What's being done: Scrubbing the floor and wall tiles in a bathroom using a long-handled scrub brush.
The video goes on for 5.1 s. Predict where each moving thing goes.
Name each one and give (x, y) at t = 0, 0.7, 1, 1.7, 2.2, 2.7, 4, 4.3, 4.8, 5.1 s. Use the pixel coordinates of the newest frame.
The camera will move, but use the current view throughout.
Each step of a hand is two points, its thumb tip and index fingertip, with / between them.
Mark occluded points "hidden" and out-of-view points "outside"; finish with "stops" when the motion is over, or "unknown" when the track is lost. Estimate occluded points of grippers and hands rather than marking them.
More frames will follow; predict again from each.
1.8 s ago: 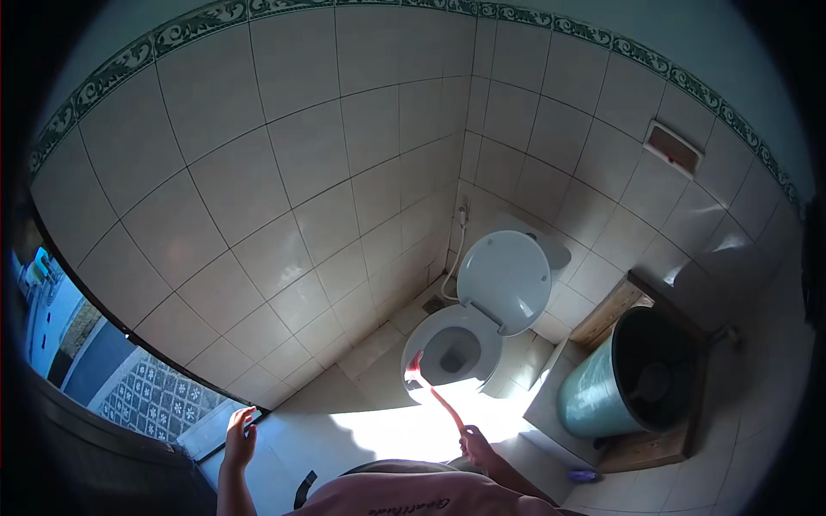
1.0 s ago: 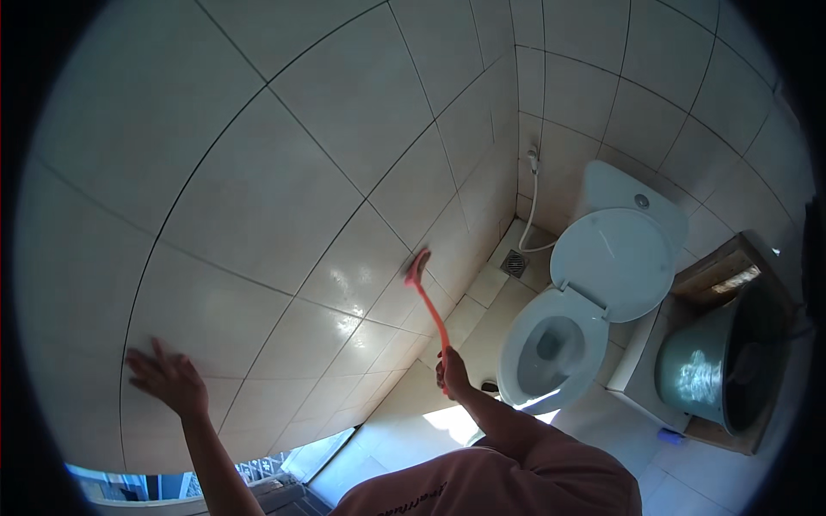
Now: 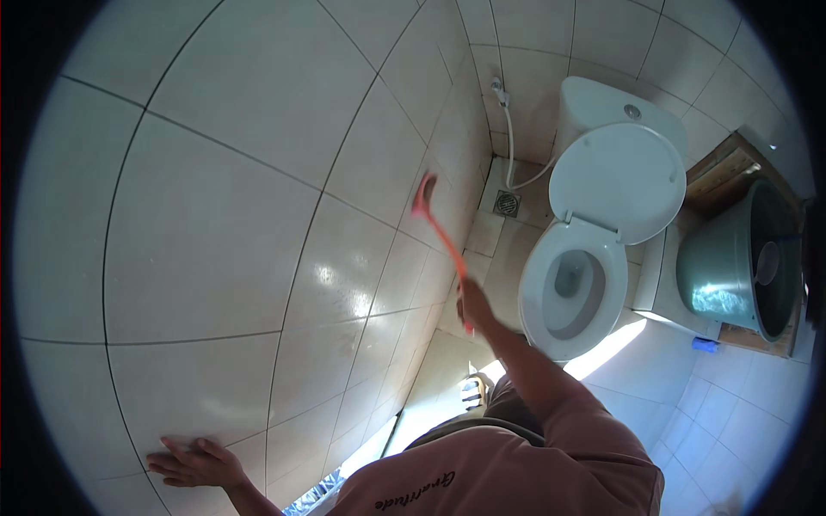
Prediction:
pink long-handled scrub brush: (447, 241) (405, 345) (433, 282) (403, 364) (411, 367) (415, 339) (479, 127) (472, 152) (452, 211) (478, 125)
right hand: (465, 278)/(459, 292) (429, 386)/(428, 394) (436, 317)/(437, 326) (424, 400)/(423, 407) (431, 394)/(429, 403) (438, 369)/(434, 378) (495, 156)/(493, 162) (496, 188)/(496, 189) (483, 248)/(484, 247) (486, 154)/(489, 161)

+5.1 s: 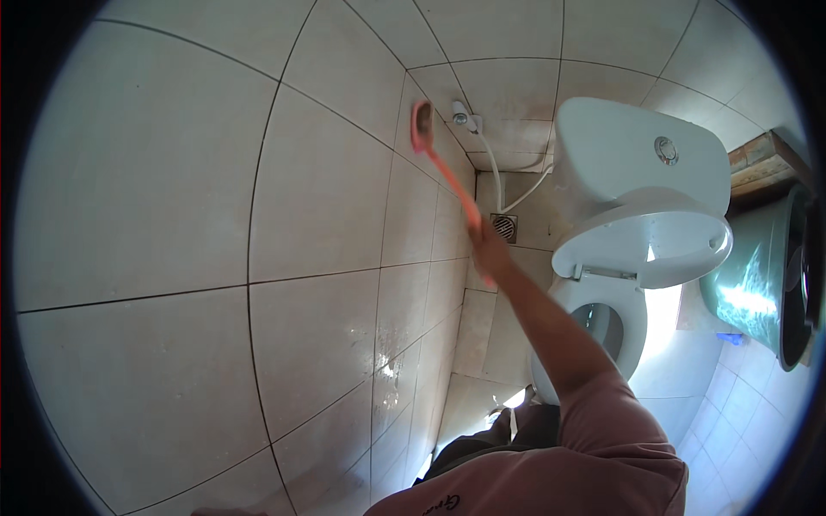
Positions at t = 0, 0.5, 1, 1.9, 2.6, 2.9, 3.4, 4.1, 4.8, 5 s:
pink long-handled scrub brush: (453, 182) (463, 175) (472, 185) (460, 319) (461, 184) (482, 190) (482, 207) (458, 221) (448, 254) (472, 262)
left hand: outside/(197, 514) (267, 515)/(191, 515) (269, 515)/(188, 515) (238, 511)/outside outside (257, 515)/outside unknown
right hand: (470, 226)/(475, 227) (477, 224)/(479, 230) (486, 221)/(488, 231) (485, 350)/(486, 345) (482, 229)/(479, 243) (490, 211)/(493, 222) (488, 227)/(489, 243) (477, 261)/(471, 275) (478, 296)/(475, 301) (484, 291)/(482, 301)

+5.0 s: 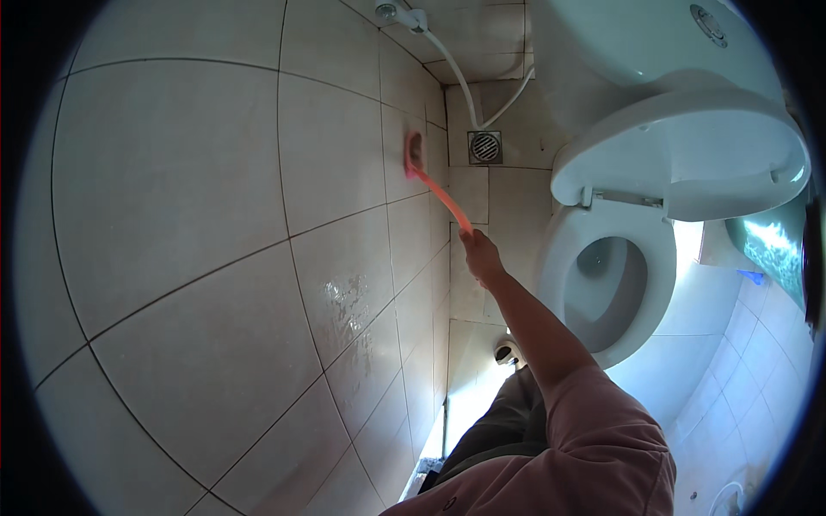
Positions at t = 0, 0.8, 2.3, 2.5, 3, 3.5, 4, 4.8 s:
pink long-handled scrub brush: (443, 196) (424, 279) (421, 379) (401, 398) (429, 370) (440, 362) (439, 351) (449, 331)
right hand: (463, 232)/(463, 243) (458, 321)/(459, 320) (448, 411)/(453, 409) (444, 419)/(449, 414) (454, 400)/(458, 397) (457, 389)/(461, 389) (457, 382)/(461, 382) (462, 363)/(466, 364)

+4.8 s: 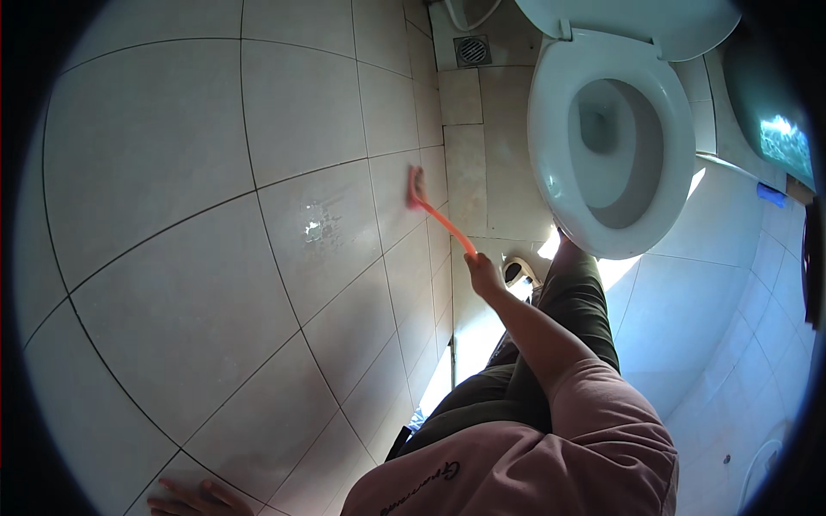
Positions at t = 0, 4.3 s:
pink long-handled scrub brush: (444, 221) (395, 38)
right hand: (462, 260)/(467, 264) (434, 66)/(439, 87)

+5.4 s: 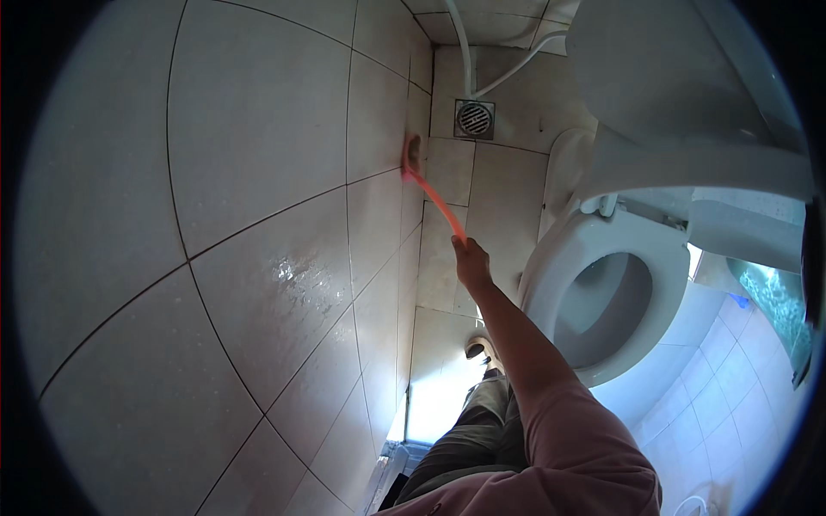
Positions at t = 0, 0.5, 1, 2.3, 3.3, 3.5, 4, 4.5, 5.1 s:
pink long-handled scrub brush: (435, 197) (424, 224) (391, 281) (416, 347) (376, 316) (418, 324) (417, 328) (414, 323) (439, 330)
right hand: (454, 238)/(460, 250) (443, 270)/(444, 283) (427, 331)/(428, 335) (447, 378)/(453, 377) (425, 340)/(428, 337) (454, 340)/(451, 330) (450, 342)/(446, 332) (437, 347)/(432, 346) (431, 339)/(426, 331)

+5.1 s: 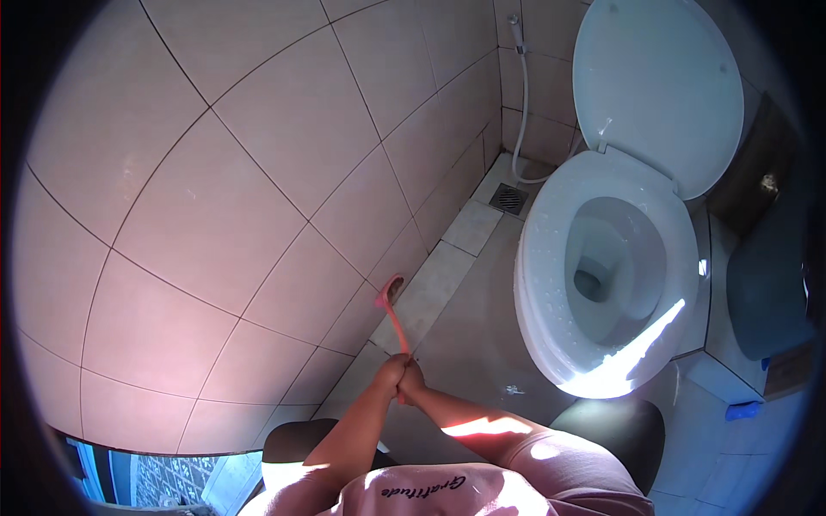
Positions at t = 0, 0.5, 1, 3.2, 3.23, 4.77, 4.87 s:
pink long-handled scrub brush: (398, 330) (395, 336) (397, 305) (453, 259) (458, 254) (401, 232) (411, 241)
left hand: (406, 344)/(413, 350) (403, 357)/(410, 359) (400, 344)/(408, 345) (136, 308)/(125, 271) (136, 307)/(126, 270) (206, 360)/(189, 328) (291, 370)/(284, 345)
right hand: (389, 317)/(386, 311) (389, 363)/(390, 365) (394, 342)/(396, 338) (446, 279)/(446, 287) (445, 274)/(445, 281) (399, 286)/(401, 290) (414, 295)/(417, 297)

